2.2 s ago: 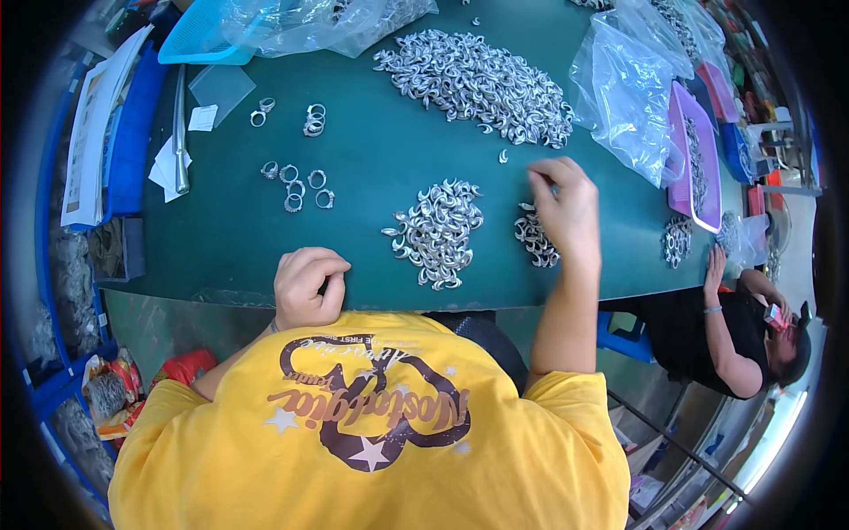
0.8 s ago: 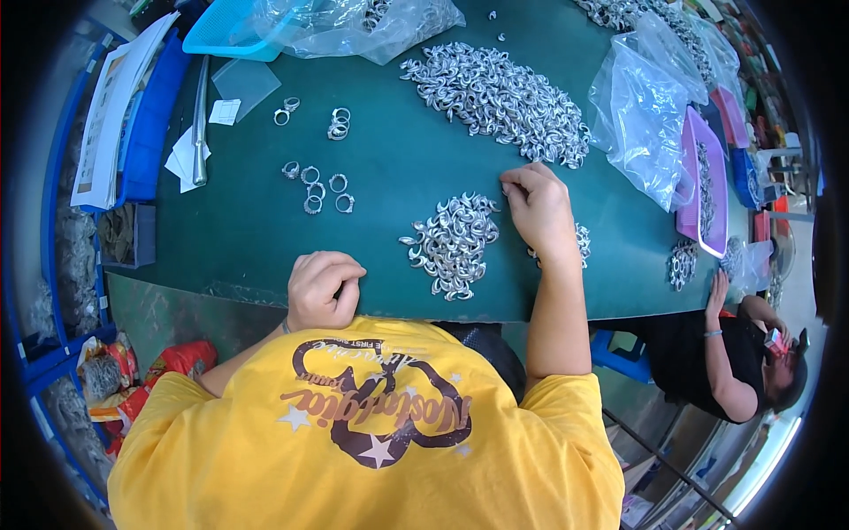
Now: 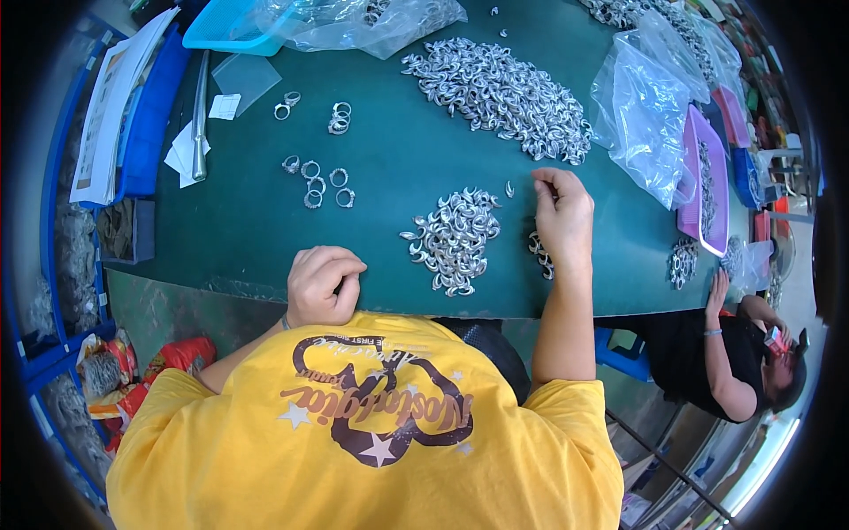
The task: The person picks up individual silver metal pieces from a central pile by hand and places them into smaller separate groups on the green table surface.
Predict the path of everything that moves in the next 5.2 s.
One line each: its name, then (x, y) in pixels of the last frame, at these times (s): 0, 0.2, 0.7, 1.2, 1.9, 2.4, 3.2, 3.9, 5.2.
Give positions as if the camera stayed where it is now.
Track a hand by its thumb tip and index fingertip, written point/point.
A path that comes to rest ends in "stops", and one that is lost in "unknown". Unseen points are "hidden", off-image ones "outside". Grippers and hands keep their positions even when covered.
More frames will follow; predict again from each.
curved silver piece: hidden hidden hidden (510, 162) (510, 162) (510, 162) (510, 162) (515, 179) hidden
curved silver piece: hidden hidden hidden (519, 169) (519, 169) (521, 168) (521, 193) hidden hidden
right hand: (537, 182)/(536, 174) (514, 191)/(516, 189) (512, 179)/(504, 161) (546, 174)/(543, 162) (536, 191)/(540, 189) (523, 168)/(526, 165) (542, 193)/(542, 188) (519, 179)/(518, 176) (568, 206)/(569, 202)

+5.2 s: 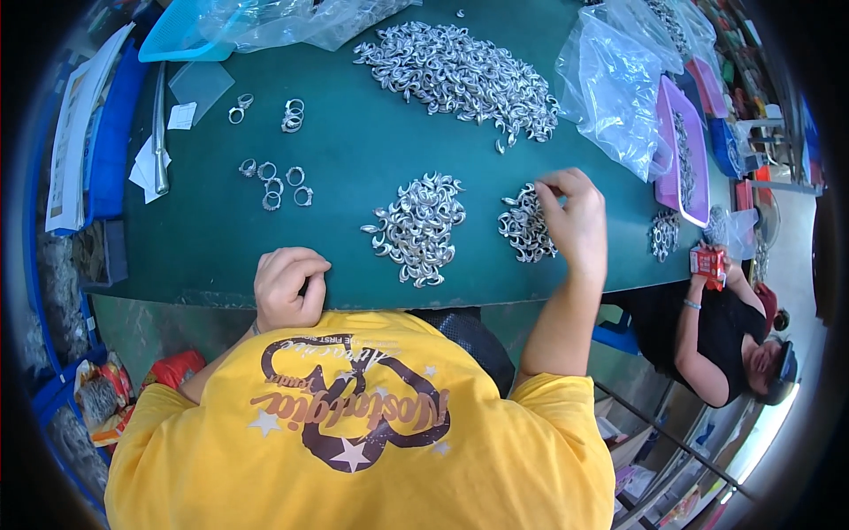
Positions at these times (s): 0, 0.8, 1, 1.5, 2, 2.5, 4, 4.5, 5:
small pile of silver pieces: (528, 224) (528, 224) (528, 224) (528, 224) (528, 224) (528, 224) (553, 222) (561, 221) (561, 221)
cluster of silver rings: (276, 184) (276, 184) (276, 184) (276, 184) (276, 184) (276, 184) (276, 184) (259, 172) (206, 176)
curved silver piece: (499, 146) (491, 163) (493, 161) (493, 161) (493, 161) (493, 159) hidden hidden hidden
left hand: (315, 269)/(324, 267) (315, 270)/(324, 269) (316, 270)/(323, 269) (315, 269)/(323, 267) (315, 268)/(323, 269) (316, 269)/(323, 268) (320, 267)/(327, 264) (336, 213)/(345, 192) (256, 191)/(261, 167)
right hand: (538, 185)/(540, 181) (503, 159)/(502, 154) (518, 142)/(523, 140) (531, 150)/(530, 145) (550, 185)/(549, 180) (505, 156)/(505, 153) (530, 213)/(541, 196) (397, 270)/(389, 207) (395, 271)/(391, 211)

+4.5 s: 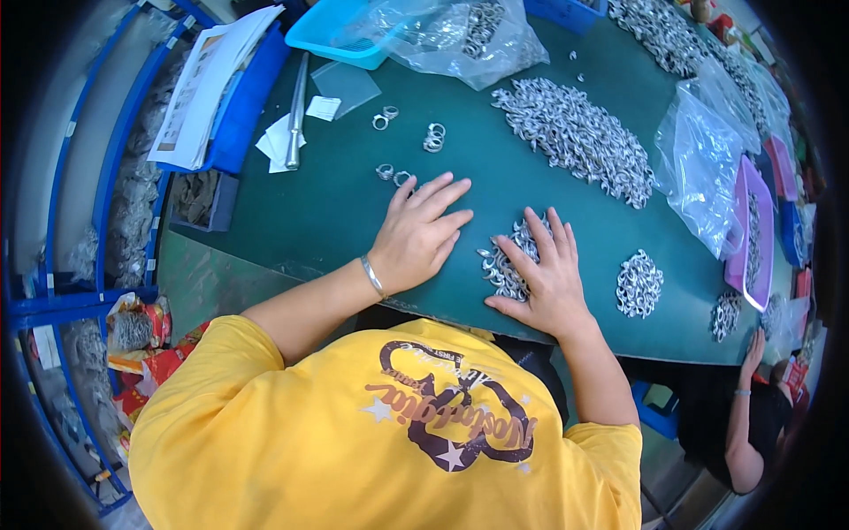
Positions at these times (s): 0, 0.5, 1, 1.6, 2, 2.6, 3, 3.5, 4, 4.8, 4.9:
medium pile of silver pieces: (515, 261) (514, 258) (503, 250) (483, 253) (479, 259) (469, 244) stops
cluster of silver rings: (397, 178) (339, 167) (340, 177) stops
left hand: (453, 233)/(465, 217) (380, 195)/(389, 175) (498, 286)/(521, 200) (498, 261)/(516, 226) (492, 265)/(496, 258) (468, 163)/(469, 158) (467, 167)/(466, 162) stops
right hand: (491, 298)/(500, 240) (491, 298)/(501, 243) (481, 286)/(491, 238) (534, 144)/(542, 113) (556, 220)/(562, 186) (573, 261)/(568, 240) (555, 250)/(555, 242) (544, 273)/(546, 265) (549, 239)/(551, 230) (524, 265)/(527, 258) (506, 269)/(510, 263)

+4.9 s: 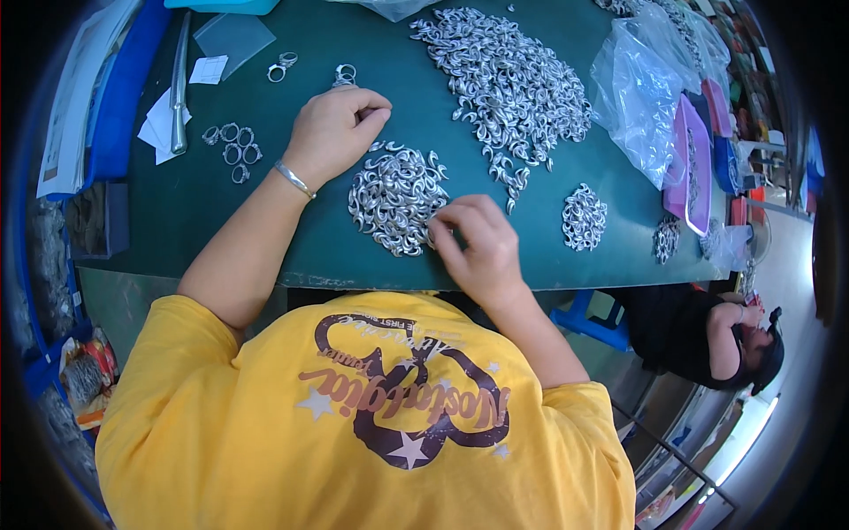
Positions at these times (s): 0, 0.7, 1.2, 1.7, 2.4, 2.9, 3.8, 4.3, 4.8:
curved silver piece: (511, 204) (501, 206) (498, 210) (502, 217) (492, 185) outside hidden hidden hidden
left hand: (382, 112)/(381, 106) (379, 112)/(379, 106) (379, 113)/(380, 105) (381, 112)/(381, 110) (384, 119)/(385, 116) (388, 125)/(389, 123) (379, 113)/(380, 106) stops
right hand: (443, 219)/(447, 213) (508, 214)/(510, 211) (507, 219)/(504, 204) (507, 224)/(509, 217) (499, 179)/(495, 172) outside (530, 216)/(525, 201) (528, 229)/(530, 222) (524, 224)/(524, 219)

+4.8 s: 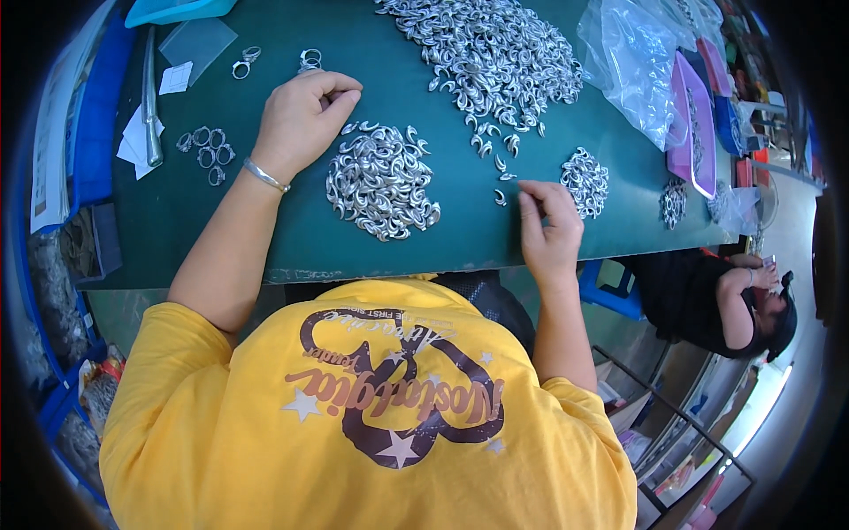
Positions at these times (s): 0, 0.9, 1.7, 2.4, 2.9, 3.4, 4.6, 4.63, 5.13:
curved silver piece: hidden hidden hidden hidden hidden hidden (499, 179) (499, 179) (487, 197)
right hand: (520, 196)/(520, 190) (510, 189)/(511, 180) (581, 190)/(582, 189) (503, 185)/(509, 178) (495, 166)/(496, 163) (507, 187)/(512, 186) (519, 180)/(520, 169) (514, 182)/(516, 171) (493, 207)/(494, 199)

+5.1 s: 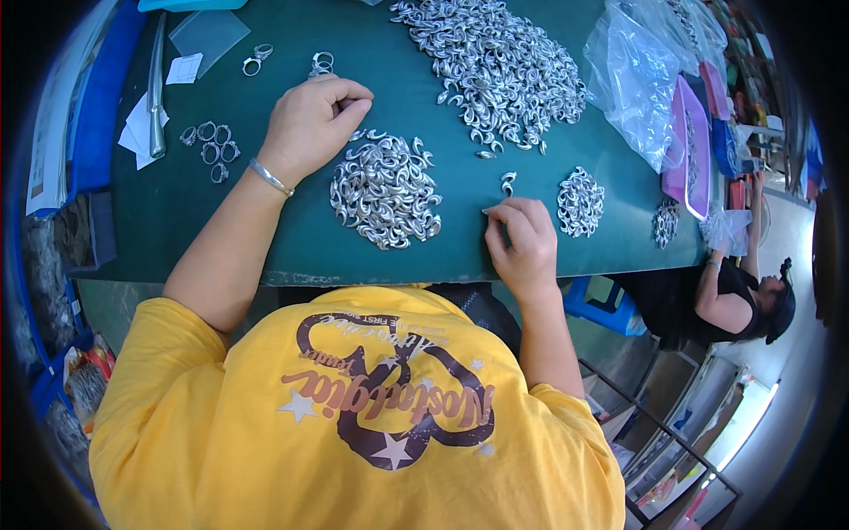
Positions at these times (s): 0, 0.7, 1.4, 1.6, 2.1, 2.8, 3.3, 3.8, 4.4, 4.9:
curved silver piece: (486, 211) (481, 238) (481, 238) (481, 238) (481, 238) (494, 227) hidden hidden hidden hidden
curved silver piece: (507, 188) (507, 188) (502, 243) (502, 224) (503, 211) (439, 200) stops
curved silver piece: (509, 176) (509, 176) (509, 176) (509, 176) (509, 176) (509, 176) (504, 179) (527, 192) hidden hidden
right hand: (491, 220)/(493, 213) (498, 220)/(501, 213) (517, 235)/(515, 228) (509, 225)/(513, 219) (499, 211)/(509, 215) (503, 229)/(504, 224) (509, 183)/(510, 175) (535, 194)/(537, 193) (529, 169)/(516, 148) (520, 191)/(521, 184)

